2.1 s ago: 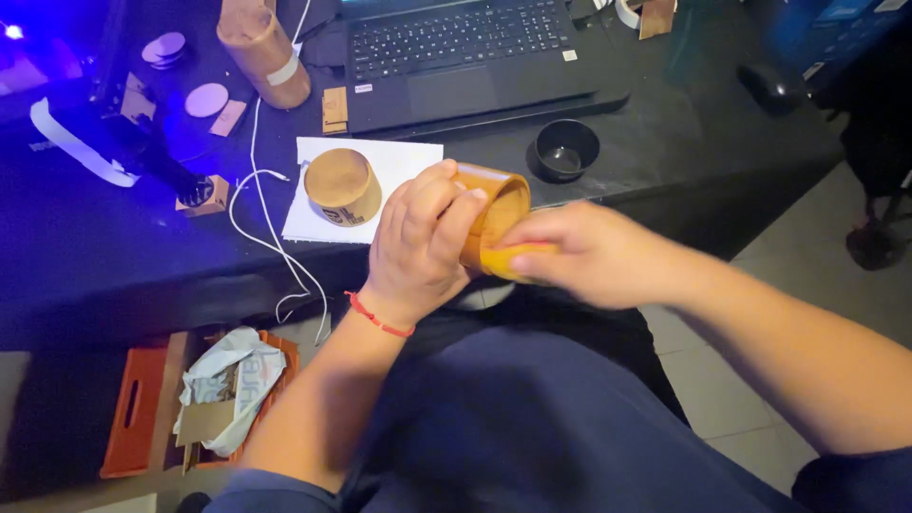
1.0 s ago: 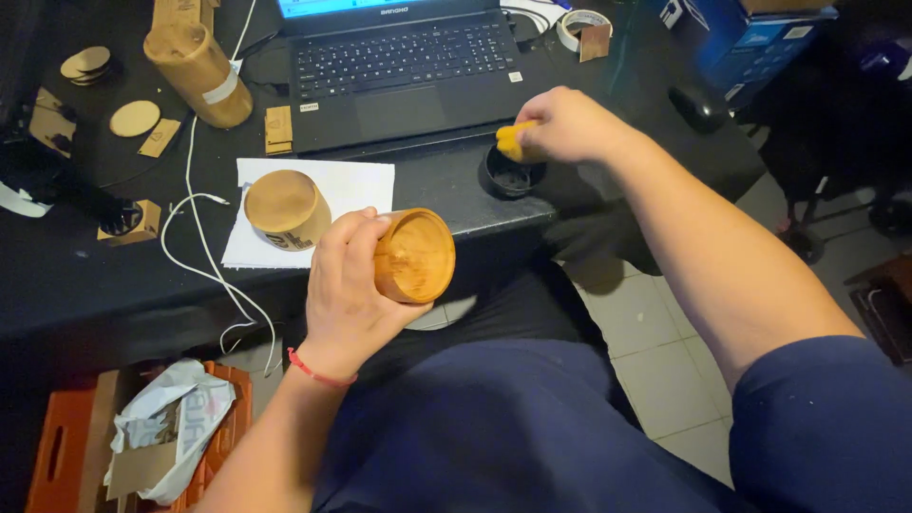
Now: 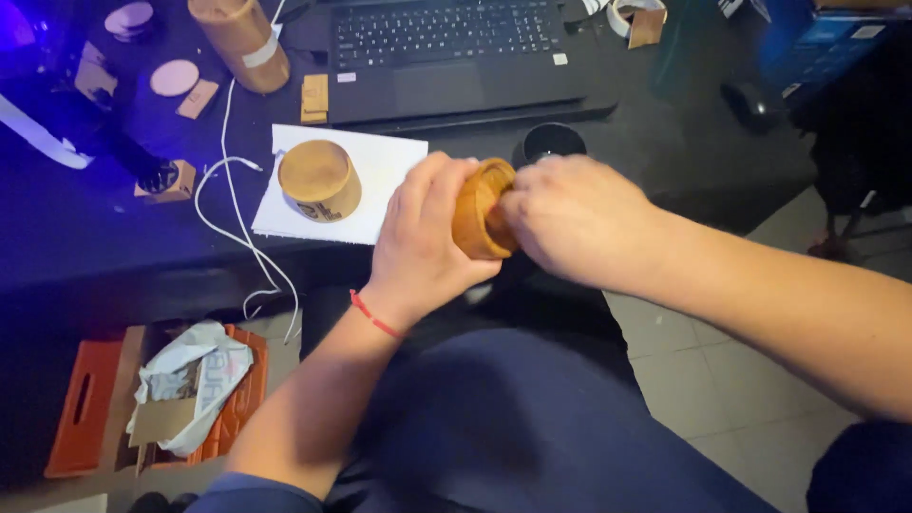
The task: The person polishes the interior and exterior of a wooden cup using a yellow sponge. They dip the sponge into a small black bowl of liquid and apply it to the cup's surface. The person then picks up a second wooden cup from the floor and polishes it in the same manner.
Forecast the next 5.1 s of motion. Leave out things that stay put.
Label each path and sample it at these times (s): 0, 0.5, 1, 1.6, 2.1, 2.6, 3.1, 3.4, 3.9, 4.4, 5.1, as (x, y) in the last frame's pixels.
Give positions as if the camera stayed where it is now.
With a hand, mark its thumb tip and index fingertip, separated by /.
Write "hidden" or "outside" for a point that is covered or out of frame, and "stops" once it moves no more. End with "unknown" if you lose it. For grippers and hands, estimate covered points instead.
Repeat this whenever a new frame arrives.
engraved glossy wooden cup: (482, 211) (479, 212) (489, 221) (498, 222) (474, 204) (468, 198) (466, 213) (477, 210) (457, 227) (418, 225) (449, 242)
yellow and pink sponge: (497, 211) (484, 193) (493, 200) (504, 192) (524, 276) (486, 254) (536, 171) (506, 231) (510, 266) (556, 194) (465, 223)
left hand: (496, 249)/(472, 166) (498, 249)/(469, 163) (509, 262)/(479, 167) (503, 245)/(484, 169) (464, 212)/(462, 182) (447, 205)/(456, 185) (486, 230)/(463, 169) (503, 244)/(487, 170) (471, 299)/(413, 158) (338, 214)/(425, 176) (393, 219)/(459, 193)
right hand: (513, 223)/(523, 220) (494, 217)/(491, 214) (525, 213)/(509, 204) (525, 208)/(516, 195) (522, 271)/(501, 265) (473, 260)/(453, 249) (545, 194)/(538, 174) (501, 240)/(488, 203) (457, 270)/(443, 244) (554, 224)/(563, 176) (490, 244)/(495, 237)

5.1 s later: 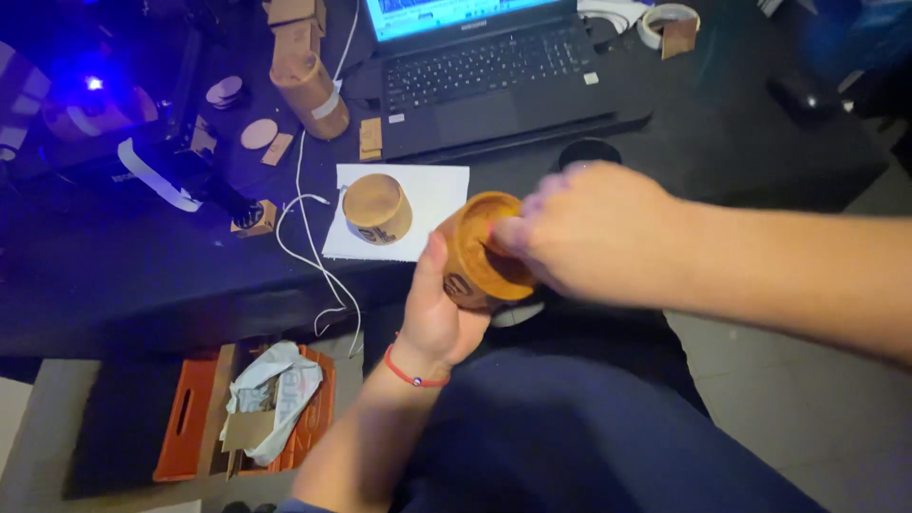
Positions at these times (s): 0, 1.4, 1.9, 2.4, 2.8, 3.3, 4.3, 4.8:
engraved glossy wooden cup: (484, 252) (500, 259) (499, 262) (500, 251) (500, 253) (463, 254) (486, 297) (478, 300)
yellow and pink sponge: (497, 234) (519, 234) (524, 231) (587, 179) (570, 203) (504, 229) (519, 250) (524, 334)
left hand: (433, 234)/(492, 208) (475, 223)/(510, 211) (476, 223)/(516, 224) (449, 215)/(514, 212) (448, 223)/(510, 217) (490, 297)/(432, 209) (535, 355)/(452, 279) (483, 366)/(466, 240)
right hand: (521, 251)/(526, 245) (543, 238)/(525, 233) (541, 225)/(530, 216) (599, 189)/(584, 152) (563, 215)/(597, 206) (503, 262)/(493, 234) (510, 277)/(504, 268) (532, 335)/(538, 344)

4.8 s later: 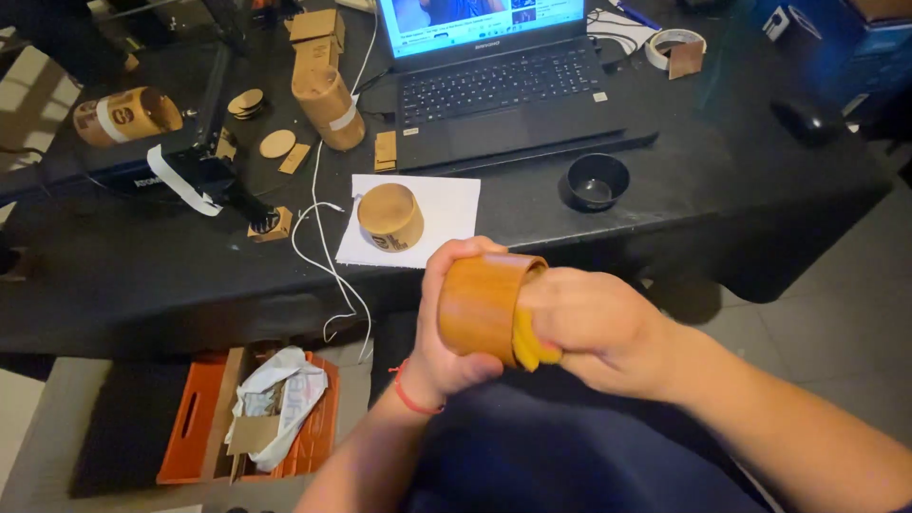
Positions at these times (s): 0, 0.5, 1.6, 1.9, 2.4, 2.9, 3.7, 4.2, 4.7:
engraved glossy wooden cup: (487, 306) (470, 290) (460, 280) (447, 269) (450, 283) (472, 283) (473, 274) (460, 277) (461, 270)
yellow and pink sponge: (532, 339) (718, 243) (538, 326) (530, 237) (520, 325) (489, 259) (536, 277) (520, 308) (568, 256)
left hand: (491, 369)/(477, 249) (402, 281)/(506, 251) (481, 344)/(437, 233) (458, 323)/(414, 216) (483, 346)/(416, 233) (427, 272)/(473, 237) (503, 335)/(433, 251) (506, 336)/(428, 245) (394, 263)/(480, 238)
right hand: (540, 340)/(544, 350) (731, 282)/(755, 237) (521, 323)/(509, 314) (539, 262)/(529, 251) (499, 311)/(477, 312) (502, 251)/(493, 248) (533, 257)/(513, 251) (504, 313)/(486, 282) (583, 266)/(562, 247)

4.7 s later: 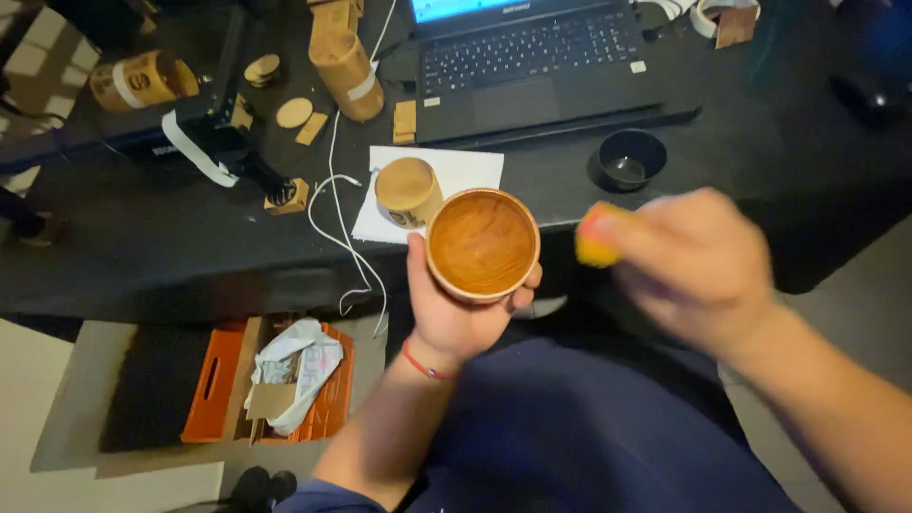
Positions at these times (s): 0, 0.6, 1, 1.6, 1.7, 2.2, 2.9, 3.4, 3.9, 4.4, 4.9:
engraved glossy wooden cup: (482, 247) (508, 265) (509, 268) (532, 262) (530, 257) (526, 257) (513, 258) (528, 259) (505, 242) (520, 250) (510, 247)
yellow and pink sponge: (600, 235) (555, 268) (533, 301) (555, 283) (546, 246) (577, 283) (624, 309) (559, 393) (728, 233) (542, 252) (554, 247)
left hand: (413, 238)/(503, 214) (452, 234)/(518, 215) (471, 261)/(519, 211) (482, 252)/(540, 216) (471, 237)/(548, 219) (482, 241)/(528, 210) (475, 272)/(511, 198) (531, 320)/(506, 201) (440, 209)/(528, 205) (472, 210)/(555, 230) (527, 306)/(486, 193)
right hand: (615, 247)/(594, 225) (561, 253)/(618, 272) (536, 312)/(548, 311) (566, 297)/(578, 300) (572, 273)/(547, 263) (592, 285)/(570, 279) (634, 322)/(561, 252) (586, 401)/(538, 290) (721, 271)/(768, 202) (582, 258)/(571, 245) (548, 258)/(561, 262)

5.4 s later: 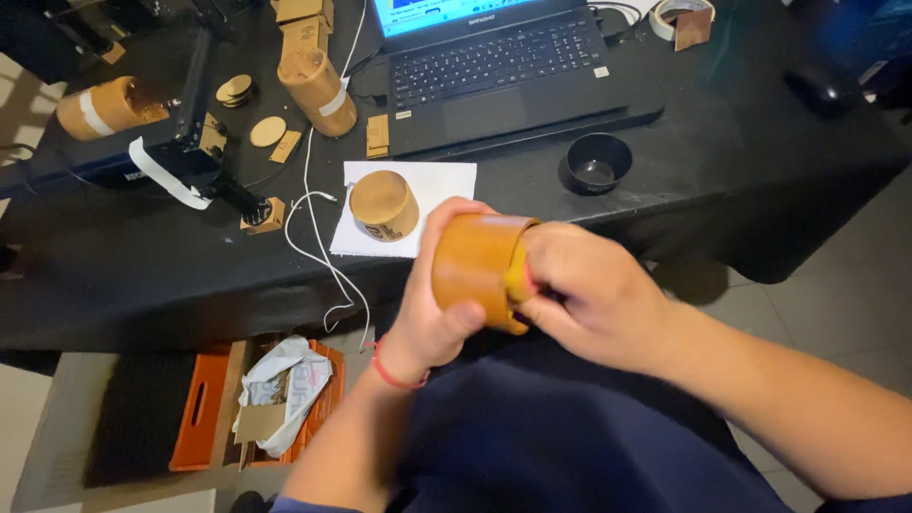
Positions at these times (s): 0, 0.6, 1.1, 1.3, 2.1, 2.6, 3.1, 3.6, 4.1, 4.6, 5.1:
engraved glossy wooden cup: (483, 269) (499, 251) (462, 246) (476, 272) (492, 266) (497, 275) (497, 264) (495, 265) (604, 230) (669, 225) (701, 109)
yellow and pink sponge: (520, 276) (541, 232) (661, 194) (712, 199) (589, 329) (555, 302) (543, 246) (640, 321) (639, 293) (737, 288) (778, 123)
left hand: (488, 319)/(474, 205) (506, 276)/(485, 196) (388, 242)/(471, 198) (399, 246)/(510, 221) (484, 317)/(477, 210) (502, 335)/(477, 219) (500, 311)/(481, 208) (478, 309)/(475, 204) (534, 208)/(619, 211) (659, 282)/(659, 165) (697, 151)/(706, 71)
right hand: (511, 297)/(532, 292) (531, 247)/(552, 251) (668, 214)/(662, 168) (709, 227)/(742, 189) (584, 321)/(562, 317) (535, 304)/(528, 293) (555, 256)/(553, 239) (636, 297)/(624, 311) (608, 275)/(648, 199) (737, 239)/(680, 194) (737, 148)/(786, 112)

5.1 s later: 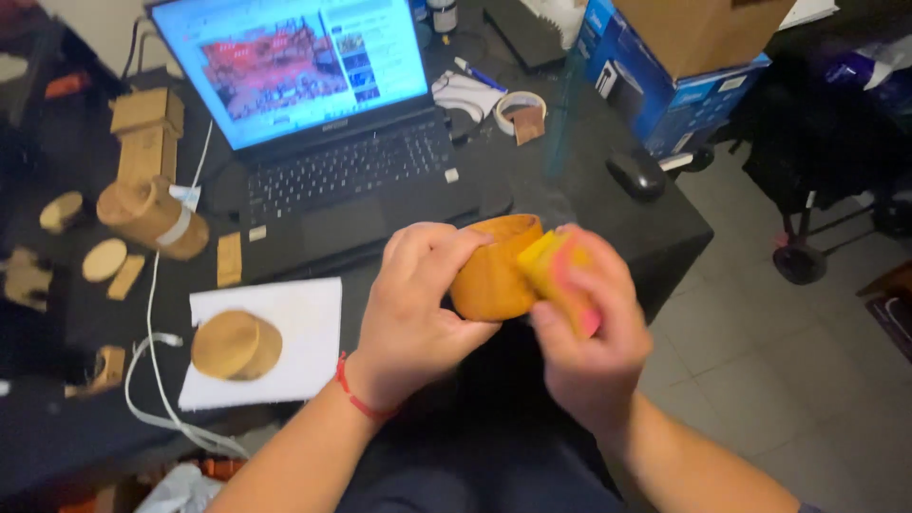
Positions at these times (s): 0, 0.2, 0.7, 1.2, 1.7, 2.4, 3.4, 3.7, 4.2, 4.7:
engraved glossy wooden cup: (494, 268) (493, 158) outside hidden hidden hidden outside outside outside outside
yellow and pink sponge: (559, 279) (538, 193) outside hidden hidden outside outside outside outside outside
left hand: (503, 300)/(487, 240) (488, 197)/(490, 169) outside unknown
right hand: (530, 304)/(564, 268) (522, 207)/(536, 191) outside unknown

